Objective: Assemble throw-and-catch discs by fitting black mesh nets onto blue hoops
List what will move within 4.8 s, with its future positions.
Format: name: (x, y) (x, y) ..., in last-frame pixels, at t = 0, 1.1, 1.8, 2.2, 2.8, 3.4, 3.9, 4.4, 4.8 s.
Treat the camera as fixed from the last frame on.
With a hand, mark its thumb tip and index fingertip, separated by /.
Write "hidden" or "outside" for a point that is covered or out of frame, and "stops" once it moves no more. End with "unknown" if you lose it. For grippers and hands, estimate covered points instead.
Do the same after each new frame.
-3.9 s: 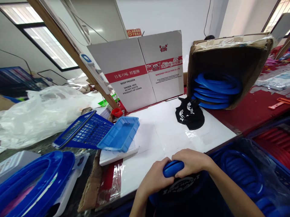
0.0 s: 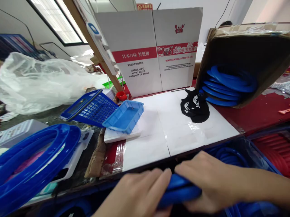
blue disc with black printed mesh: (174, 202) (170, 184) (173, 184) (173, 184) (172, 184) (174, 173) (174, 188) (176, 183) (169, 168)
left hand: (167, 186)/(168, 171) (172, 155)/(172, 155) (175, 162)/(174, 153) (175, 163)/(174, 152) (175, 161)/(174, 152) (163, 175)/(164, 157) (164, 199)/(167, 183) (160, 193)/(161, 175) (144, 178)/(146, 162)
right hand: (183, 194)/(181, 182) (173, 155)/(176, 159) (179, 163)/(177, 157) (179, 163)/(181, 157) (178, 163)/(179, 157) (185, 177)/(180, 162) (190, 197)/(189, 182) (197, 190)/(189, 173) (195, 168)/(191, 159)

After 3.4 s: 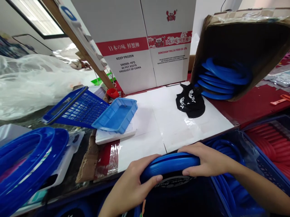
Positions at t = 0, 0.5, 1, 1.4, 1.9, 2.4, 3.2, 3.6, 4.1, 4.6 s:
blue disc with black printed mesh: (171, 172) (172, 187) (173, 180) (166, 166) (188, 171) (180, 177) (187, 186) (191, 189) (190, 205) (186, 201)
left hand: (160, 175)/(160, 156) (162, 199)/(165, 181) (158, 192)/(158, 174) (140, 179)/(142, 162) (180, 192)/(165, 170) (159, 184)/(155, 172) (174, 197)/(169, 186) (178, 204)/(174, 189) outside/(189, 196) (186, 216)/(183, 202)
right hand: (182, 176)/(177, 160) (187, 195)/(186, 179) (195, 186)/(186, 170) (192, 164)/(188, 155) (205, 174)/(199, 158) (202, 180)/(196, 162) (208, 192)/(203, 179) (211, 200)/(199, 176) outside/(196, 198) outside/(204, 205)

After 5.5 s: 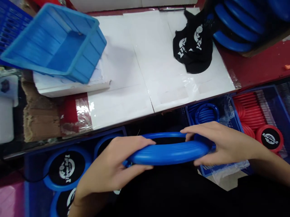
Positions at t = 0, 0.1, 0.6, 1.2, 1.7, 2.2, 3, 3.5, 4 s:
blue disc with black printed mesh: (169, 149) (160, 147) (169, 142) (171, 138) (165, 137) (171, 127) (161, 139) (161, 133) (149, 140)
left hand: (152, 162)/(154, 144) (136, 164)/(140, 144) (159, 155)/(161, 135) (169, 146)/(170, 134) (144, 149)/(148, 134) (136, 142)/(131, 131) (155, 151)/(151, 134) (148, 143)/(145, 131) (152, 143)/(148, 133)
right hand: (192, 161)/(178, 136) (195, 151)/(184, 136) (183, 156)/(176, 134) (177, 147)/(174, 134) (186, 143)/(182, 131) (210, 128)/(197, 114) (179, 141)/(174, 128) (181, 135)/(178, 121) (161, 137)/(155, 132)

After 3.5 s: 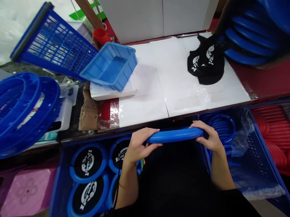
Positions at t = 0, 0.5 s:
blue disc with black printed mesh: (174, 136) (164, 140)
right hand: (193, 140)/(190, 126) (174, 140)/(169, 134)

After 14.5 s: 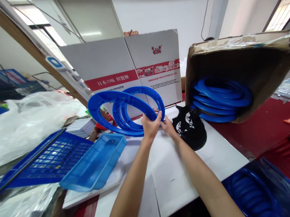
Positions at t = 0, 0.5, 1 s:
blue plastic hoop half: (123, 113) (154, 148) (169, 165)
left hand: (160, 111)/(155, 109) (191, 174)/(185, 176) (186, 215)/(186, 178)

